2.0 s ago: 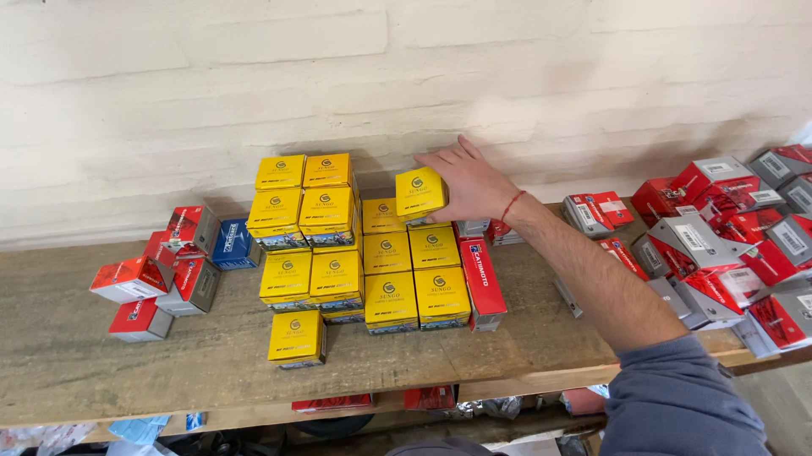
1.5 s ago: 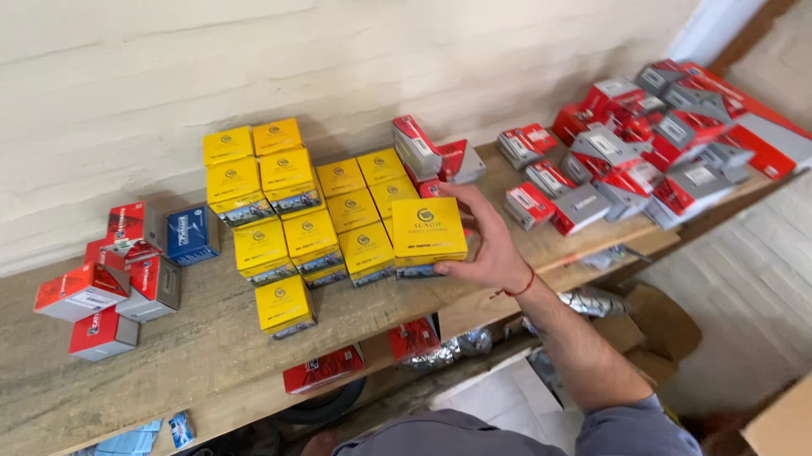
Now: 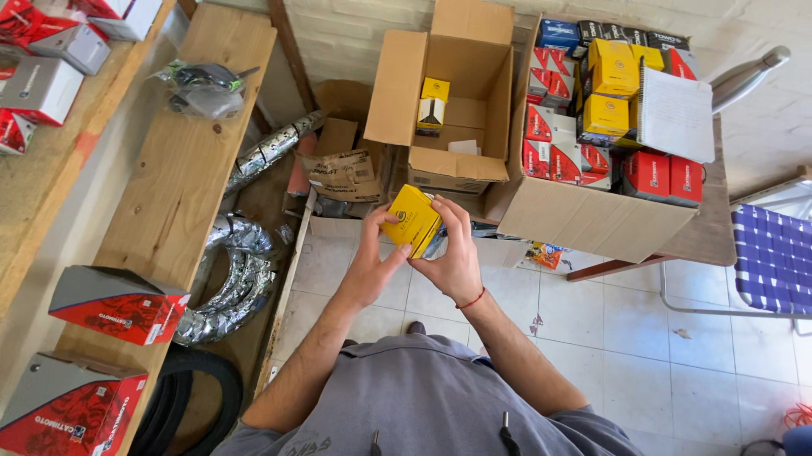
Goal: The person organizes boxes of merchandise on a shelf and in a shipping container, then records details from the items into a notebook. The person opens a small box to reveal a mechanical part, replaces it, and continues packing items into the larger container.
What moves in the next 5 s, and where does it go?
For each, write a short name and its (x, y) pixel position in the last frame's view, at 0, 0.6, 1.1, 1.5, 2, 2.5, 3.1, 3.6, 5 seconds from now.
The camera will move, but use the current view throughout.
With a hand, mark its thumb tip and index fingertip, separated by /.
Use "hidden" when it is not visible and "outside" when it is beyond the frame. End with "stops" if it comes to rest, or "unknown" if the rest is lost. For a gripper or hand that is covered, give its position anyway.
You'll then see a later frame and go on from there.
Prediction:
small yellow product box: (412, 220) (481, 208) (501, 165) (500, 137) (469, 107) (473, 127) (486, 119) (489, 121) (488, 112)
flat printed packet with white barcode back: hidden hidden hidden hidden hidden hidden (483, 120) (484, 122) (436, 88)
left hand: (413, 251)/(396, 224) (474, 235)/(480, 181) (479, 173)/(508, 132) (455, 88)/(468, 97) (465, 130)/(462, 90) (460, 140)/(470, 95) (445, 113)/(460, 105) (455, 116)/(463, 95) (418, 88)/(448, 70)
right hand: (403, 251)/(435, 201) (468, 228)/(495, 190) (484, 187)/(522, 146) (472, 158)/(531, 131) (447, 137)/(497, 108) (471, 131)/(494, 118) (520, 129)/(544, 90) (504, 135)/(516, 105) (495, 129)/(512, 102)

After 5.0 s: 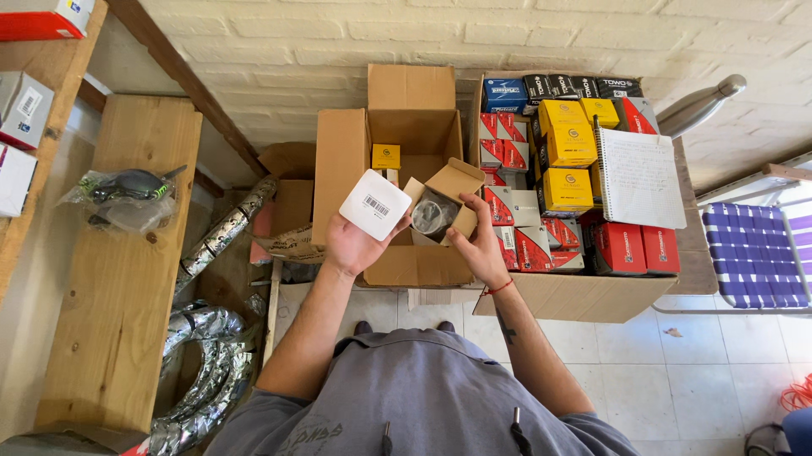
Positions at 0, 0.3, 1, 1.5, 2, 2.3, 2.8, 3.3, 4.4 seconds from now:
small yellow product box: (439, 212) (438, 216) (425, 219) (422, 223) (430, 224) (433, 220) (428, 217) (405, 212) (393, 203)
flat printed packet with white barcode back: (376, 205) (423, 218) (432, 222) hidden hidden hidden hidden hidden hidden
left hand: (355, 210)/(386, 180) (419, 244)/(426, 204) (408, 220)/(404, 206) (416, 221)/(403, 184) (423, 231)/(435, 200) (426, 244)/(437, 215) (426, 240)/(441, 229) (397, 233)/(378, 195) (360, 215)/(351, 195)
right hand: (449, 231)/(463, 197) (443, 235)/(455, 198) (455, 222)/(462, 181) (430, 228)/(436, 199) (440, 218)/(435, 213) (448, 214)/(440, 204) (445, 216)/(437, 200) (421, 224)/(428, 194) (398, 200)/(414, 206)

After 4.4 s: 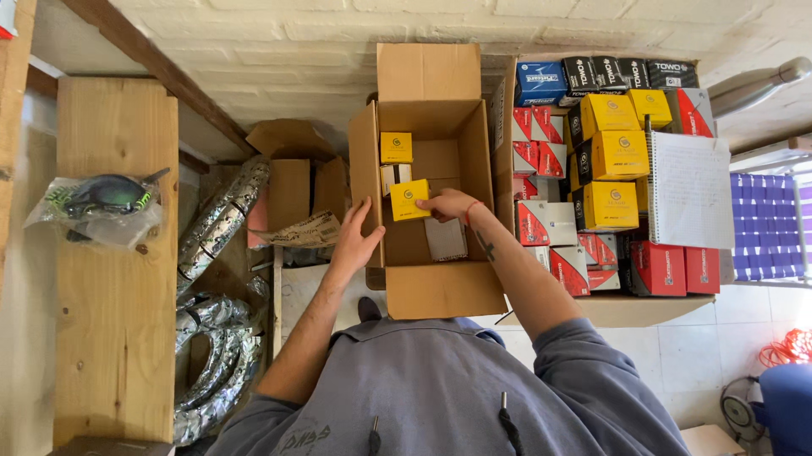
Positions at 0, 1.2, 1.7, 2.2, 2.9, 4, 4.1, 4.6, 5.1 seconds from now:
small yellow product box: (410, 200) (400, 216) stops
left hand: (381, 228)/(368, 203) (326, 249)/(328, 236) outside outside outside outside outside outside outside
right hand: (417, 200)/(432, 202) (402, 195)/(398, 190) (301, 385)/(294, 386) (357, 358)/(356, 354) outside outside outside outside outside

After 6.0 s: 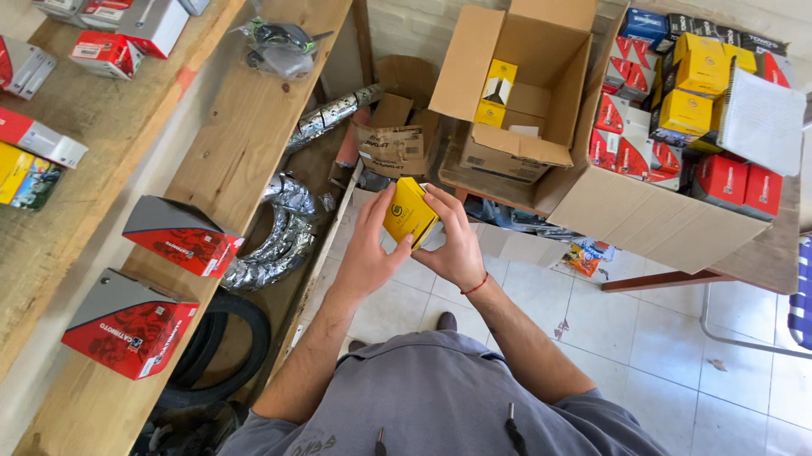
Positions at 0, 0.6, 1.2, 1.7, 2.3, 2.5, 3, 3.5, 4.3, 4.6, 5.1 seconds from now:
small yellow product box: (411, 214) (494, 194) (510, 149) (513, 127) (510, 107) (513, 110) (517, 119) (512, 113) (519, 118) stops
flat printed packet with white barcode back: hidden hidden hidden hidden hidden hidden hidden (514, 106) (523, 99) (525, 99) (480, 62)
left hand: (410, 240)/(393, 190) (498, 217)/(479, 170) (501, 168)/(501, 124) (475, 61)/(490, 63) (510, 122)/(506, 80) (505, 120)/(510, 75) (514, 116)/(522, 73) (490, 89)/(497, 70) (520, 120)/(524, 92) (522, 122)/(525, 87) (460, 67)/(486, 54)
right hand: (404, 242)/(422, 192) (491, 221)/(512, 173) (499, 165)/(526, 120) (490, 145)/(543, 112) (511, 121)/(536, 103) (505, 114)/(542, 94) (520, 109)/(531, 114) (544, 118)/(540, 109) (532, 123)/(543, 107) (533, 125)/(543, 110) (544, 122)/(549, 115)

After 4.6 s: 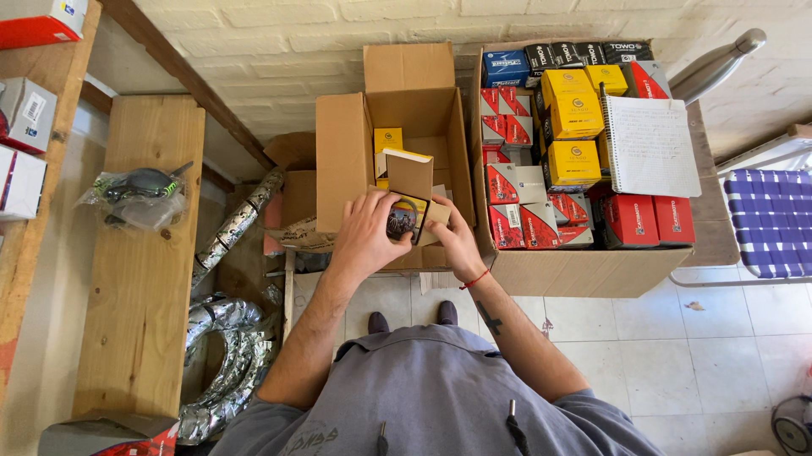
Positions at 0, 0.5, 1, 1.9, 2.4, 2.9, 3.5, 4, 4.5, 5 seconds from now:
small yellow product box: (415, 213) (415, 206) (422, 206) (402, 213) (409, 211) (413, 205) (408, 192) (407, 172) (399, 220) (401, 235)
flat printed packet with white barcode back: (405, 218) (341, 200) (403, 209) (410, 214) hidden hidden hidden hidden hidden hidden
left hand: (411, 243)/(400, 205) (320, 215)/(344, 188) (407, 234)/(400, 197) (401, 219)/(379, 200) (380, 196)/(392, 185) (407, 223)/(409, 209) (396, 205)/(375, 172) (351, 197)/(343, 187) (364, 205)/(347, 190) (363, 205)/(347, 189)
right hand: (428, 224)/(433, 199) (439, 213)/(443, 196) (436, 216)/(440, 195) (454, 202)/(432, 190) (424, 216)/(426, 194) (439, 204)/(433, 187) (418, 231)/(426, 163) (422, 193)/(411, 151) (415, 226)/(404, 203) (410, 222)/(415, 204)

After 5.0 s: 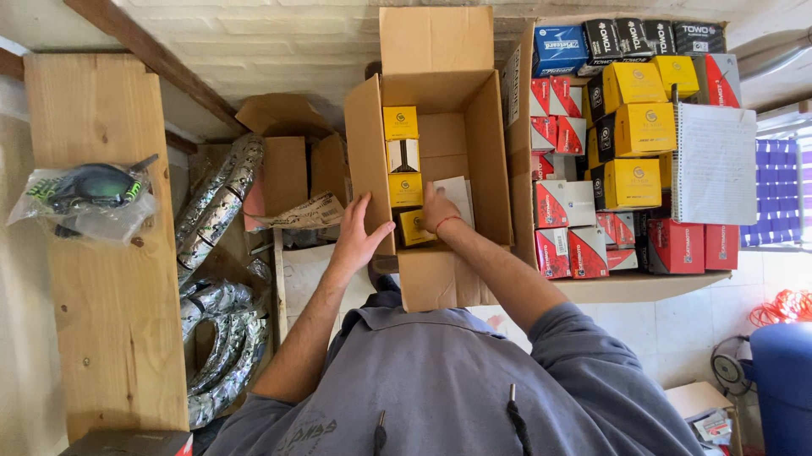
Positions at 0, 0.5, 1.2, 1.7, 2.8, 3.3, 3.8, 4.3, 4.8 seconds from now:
left hand: (395, 224)/(370, 198) (400, 230)/(377, 203) (391, 227)/(373, 206) (374, 376)/(364, 372) outside outside outside outside outside
right hand: (426, 213)/(430, 192) (420, 237)/(435, 228) (453, 236)/(447, 224) (446, 303)/(436, 306) (376, 385)/(372, 378) outside outside outside outside

